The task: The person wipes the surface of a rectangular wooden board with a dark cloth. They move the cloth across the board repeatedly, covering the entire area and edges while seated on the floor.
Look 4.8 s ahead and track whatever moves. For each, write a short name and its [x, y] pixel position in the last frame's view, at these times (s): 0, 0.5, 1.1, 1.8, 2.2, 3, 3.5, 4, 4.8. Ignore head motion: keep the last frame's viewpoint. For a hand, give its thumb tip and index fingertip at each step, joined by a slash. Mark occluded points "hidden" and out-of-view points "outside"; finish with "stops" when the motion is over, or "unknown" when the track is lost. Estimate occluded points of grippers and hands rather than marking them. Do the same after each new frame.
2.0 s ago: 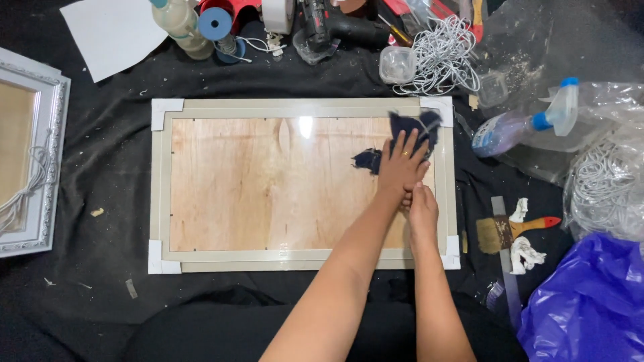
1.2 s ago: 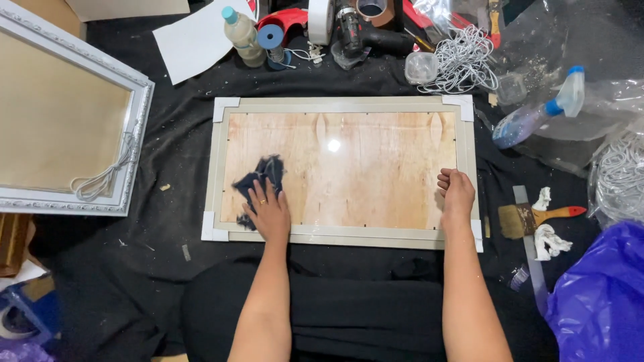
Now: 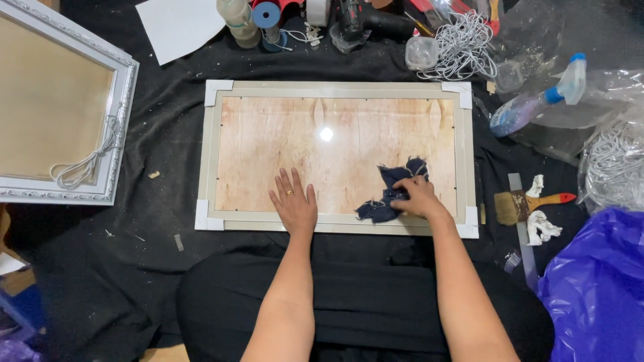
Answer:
dark blue cloth: [397, 187] [434, 172] [437, 164] [293, 149] [332, 122] [284, 126] [306, 101] [439, 140] [446, 192]
left hand: [311, 186]/[294, 170] [308, 186]/[299, 170] [309, 186]/[297, 170] [315, 192]/[285, 173] [314, 187]/[285, 173] [309, 191]/[285, 177] [311, 189]/[283, 175] [306, 188]/[284, 173] [297, 202]/[302, 192]
right hand: [393, 205]/[396, 189] [441, 168]/[453, 171] [415, 180]/[430, 163] [295, 170]/[286, 153] [342, 146]/[331, 128] [281, 145]/[276, 129] [311, 123]/[301, 109] [426, 152]/[431, 137] [431, 203]/[436, 184]

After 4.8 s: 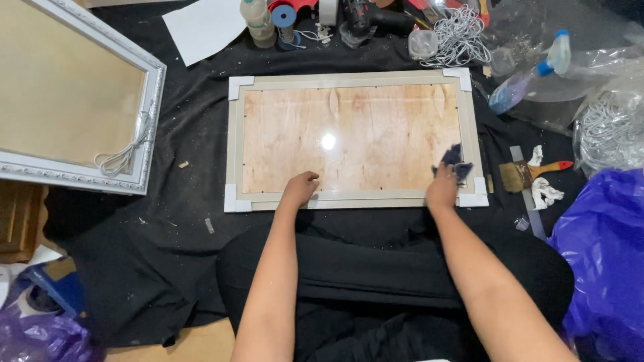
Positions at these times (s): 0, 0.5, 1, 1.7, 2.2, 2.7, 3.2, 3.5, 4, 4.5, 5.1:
dark blue cloth: [453, 166] [321, 191] [245, 190] [464, 160] [411, 150] [365, 149] [449, 78] [439, 72] [326, 84] [297, 113] [385, 113]
left hand: [315, 185]/[318, 176] [221, 186]/[225, 181] [216, 179]/[219, 175] [263, 176]/[264, 177] [285, 168]/[284, 165] [332, 157]/[315, 144] [334, 157]/[317, 142] [335, 158]/[317, 142] [337, 161]/[320, 143] [331, 169]/[316, 152] [333, 162]/[314, 147]
right hand: [440, 180]/[442, 162] [323, 207]/[306, 199] [252, 212]/[242, 207] [452, 171]/[465, 161] [402, 169]/[407, 150] [352, 168]/[353, 150] [445, 86]/[447, 79] [424, 85]/[431, 70] [316, 98]/[315, 81] [305, 129]/[295, 113] [375, 128]/[380, 111]

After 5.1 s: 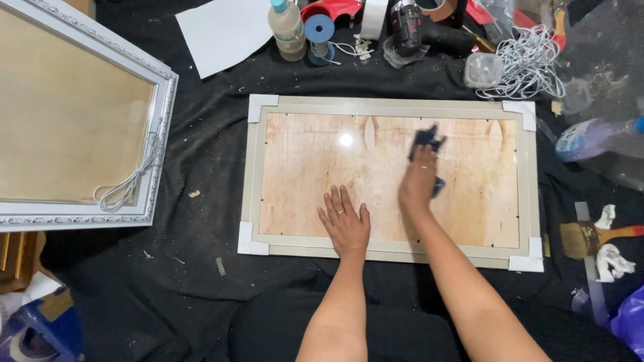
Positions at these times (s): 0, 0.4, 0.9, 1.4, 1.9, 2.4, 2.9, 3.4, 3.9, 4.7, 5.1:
dark blue cloth: [427, 150] [264, 167] [476, 160] [399, 183] [270, 212] [513, 213] [387, 225] [559, 199] [540, 227] [535, 224] [539, 228]
left hand: [364, 207]/[343, 188] [357, 226]/[341, 205] [360, 204]/[338, 186] [331, 191]/[338, 191] [287, 202]/[295, 197] [351, 223]/[352, 220] [353, 243]/[350, 246] [344, 241]/[330, 250] [233, 207]/[228, 206] [247, 220]/[231, 230] [228, 221]/[227, 227]
right hand: [413, 165]/[421, 147] [268, 189]/[254, 175] [469, 186]/[471, 163] [395, 207]/[391, 186] [317, 224]/[304, 211] [493, 230]/[506, 211] [405, 247]/[389, 230] [566, 216]/[568, 199] [531, 238]/[549, 231] [532, 235]/[547, 230] [543, 231]/[549, 229]

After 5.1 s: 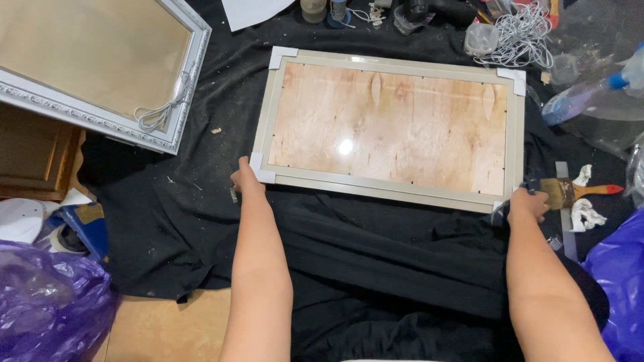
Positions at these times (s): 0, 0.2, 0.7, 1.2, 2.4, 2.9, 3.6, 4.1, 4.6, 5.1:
dark blue cloth: [525, 192] [528, 192] [552, 175] [320, 175] [400, 163] [274, 160] [264, 160] [243, 171] [261, 165] [440, 178]
rectangular wooden board with beige frame: [389, 127] [388, 124] [395, 131] [403, 129] [400, 129] [395, 130] [392, 130] [400, 134] [392, 130] [386, 123]
left hand: [245, 159]/[243, 168] [246, 156]/[247, 165] [236, 169]/[242, 170] [239, 170]/[242, 177] [305, 177]/[340, 171] [305, 179]/[332, 172] [289, 182]/[317, 179] [292, 181]/[319, 173] [281, 183]/[309, 174] [289, 177]/[315, 174]
right hand: [528, 194]/[535, 194] [536, 194]/[543, 195] [558, 181]/[561, 178] [306, 183]/[305, 170] [419, 189]/[401, 166] [278, 179]/[263, 162] [269, 176]/[256, 163] [242, 185]/[233, 168] [279, 183]/[261, 164] [447, 201]/[445, 172]

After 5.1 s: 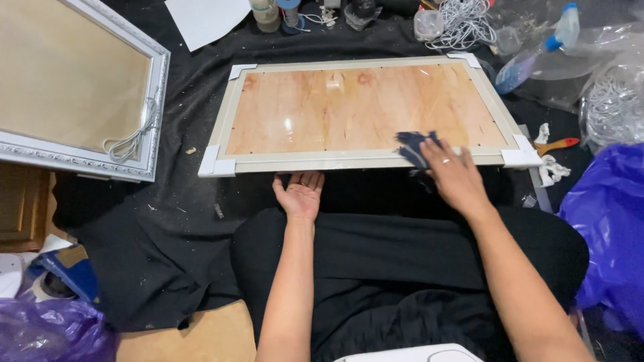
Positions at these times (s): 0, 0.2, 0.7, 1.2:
dark blue cloth: [419, 151] [466, 145] [508, 155] [477, 141]
right hand: [428, 171]/[421, 144] [465, 165]/[468, 140] [527, 156]/[530, 136] [472, 153]/[476, 142]

